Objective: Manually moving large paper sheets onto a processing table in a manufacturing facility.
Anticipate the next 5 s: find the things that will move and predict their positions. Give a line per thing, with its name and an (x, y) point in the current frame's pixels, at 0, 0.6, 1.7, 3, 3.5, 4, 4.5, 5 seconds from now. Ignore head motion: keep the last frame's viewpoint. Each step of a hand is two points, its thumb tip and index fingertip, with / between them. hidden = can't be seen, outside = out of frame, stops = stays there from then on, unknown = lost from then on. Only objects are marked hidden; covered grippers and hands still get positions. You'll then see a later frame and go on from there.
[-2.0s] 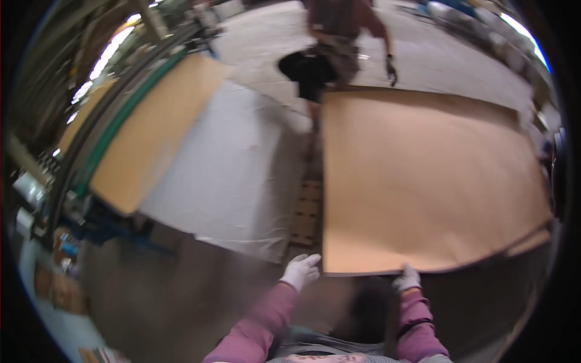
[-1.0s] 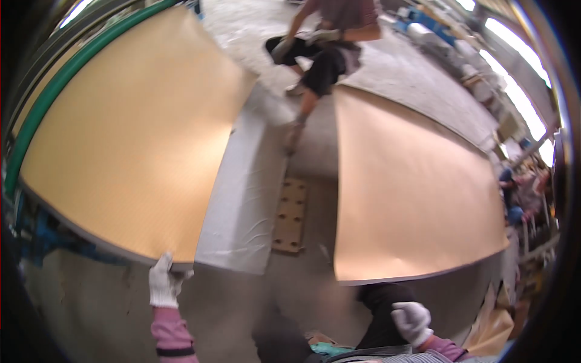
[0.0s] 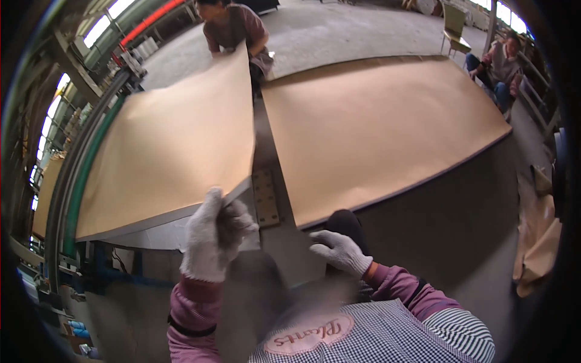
large tan paper sheet: (172, 150) (185, 161) (184, 153) (291, 107) (273, 114) (345, 121) (376, 127) (379, 133)
left hand: (211, 191)/(228, 203) (225, 225)/(237, 221) (243, 212)/(255, 209) (146, 222)/(151, 222) (144, 230)/(147, 227) (246, 204)/(252, 201) (280, 210)/(280, 212) (267, 223)/(263, 226)
right hand: (316, 247)/(314, 234) (335, 200)/(333, 205) (303, 188)/(300, 197) (426, 102)/(425, 119) (435, 92)/(436, 98) (481, 142)/(472, 138) (388, 172)/(385, 176) (367, 204)/(368, 206)

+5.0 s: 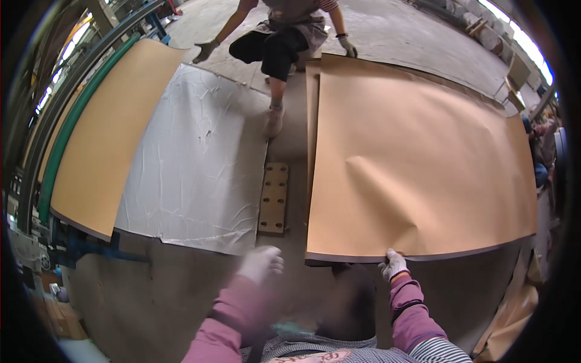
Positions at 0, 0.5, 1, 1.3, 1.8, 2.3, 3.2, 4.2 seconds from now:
large tan paper sheet: (422, 163) (437, 158) stops
large tan paper sheet: (111, 136) (111, 136) (128, 159) (117, 148) (170, 120) (227, 154) (276, 151) (193, 108)
left hand: (278, 250)/(272, 254) (160, 259)/(156, 272) (161, 247)/(167, 251) (131, 265)/(147, 269) (196, 282)/(211, 279) (219, 279)/(244, 273) (211, 268)/(221, 273) (88, 216)/(94, 214)
right hand: (390, 249)/(389, 250) (404, 262)/(403, 274) (344, 291)/(346, 288) (348, 292)/(350, 291) (347, 301)/(351, 296) (341, 312)/(332, 297) (449, 290)/(434, 287) (538, 237)/(512, 267)

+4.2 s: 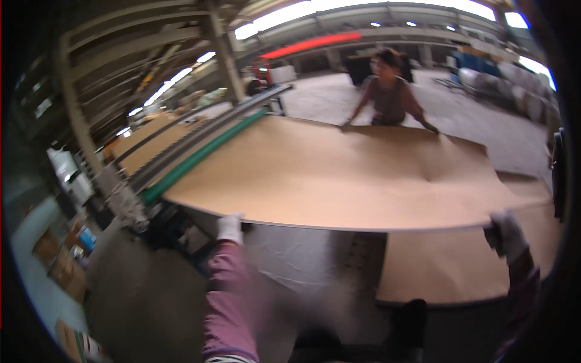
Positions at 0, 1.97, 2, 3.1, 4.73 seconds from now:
large tan paper sheet: (345, 177) (469, 220) (472, 218) (460, 243) (460, 243)
large tan paper sheet: hidden (260, 157) (260, 157) (260, 157) (329, 201)
left hand: (241, 212)/(241, 215) (418, 276)/(419, 279) (414, 276)/(416, 278) (266, 269)/(259, 274) (366, 259)/(370, 268)
right hand: (498, 212)/(495, 238) (447, 274)/(443, 273) (450, 275)/(448, 275) (444, 314)/(442, 318) (493, 339)/(497, 332)

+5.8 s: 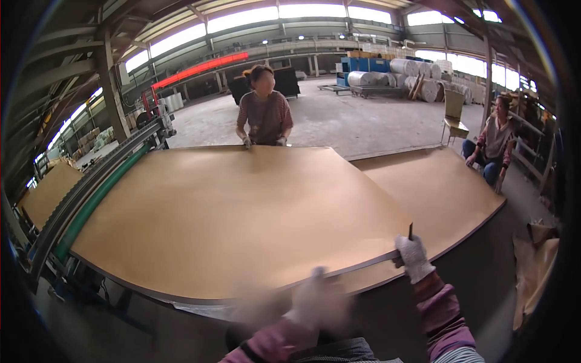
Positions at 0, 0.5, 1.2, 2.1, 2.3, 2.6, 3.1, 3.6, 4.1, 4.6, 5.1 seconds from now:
large tan paper sheet: (241, 218) (255, 205) (254, 204) (258, 197) (264, 199) (329, 201) (357, 205) (356, 213) (330, 221) (387, 209) (387, 209)
large tan paper sheet: hidden hidden hidden hidden hidden hidden (153, 215) (153, 215) (153, 215) (137, 242) (155, 238)
left hand: (316, 271)/(329, 272) (230, 275)/(241, 280) (147, 263)/(150, 264) (123, 252)/(122, 252) (127, 256)/(127, 257) (181, 264)/(187, 262) (307, 267)/(311, 270) (291, 297)/(287, 297) (188, 324)/(190, 327) (171, 314)/(169, 328) (201, 304)/(206, 308)
right hand: (398, 236)/(396, 247) (416, 237)/(408, 241) (335, 251)/(329, 258) (408, 155)/(406, 169) (410, 154)/(408, 170) (491, 153)/(485, 161) (368, 257)/(371, 254) (357, 288)/(357, 291) (355, 296)/(359, 301) (315, 308)/(318, 306) (309, 309)/(311, 306)

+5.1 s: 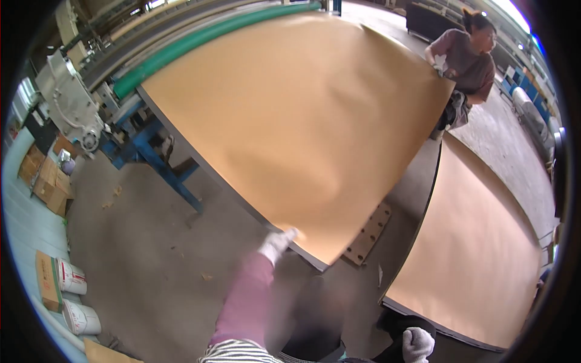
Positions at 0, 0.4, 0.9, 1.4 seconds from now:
large tan paper sheet: (304, 123) (402, 130) (449, 185) (447, 185)
left hand: (292, 231)/(291, 235) (428, 294)/(422, 295) (429, 315)/(423, 325) (365, 303)/(390, 280)
right hand: (406, 331)/(410, 328) (408, 335)/(409, 334) (445, 333)/(429, 333) (465, 336)/(461, 331)

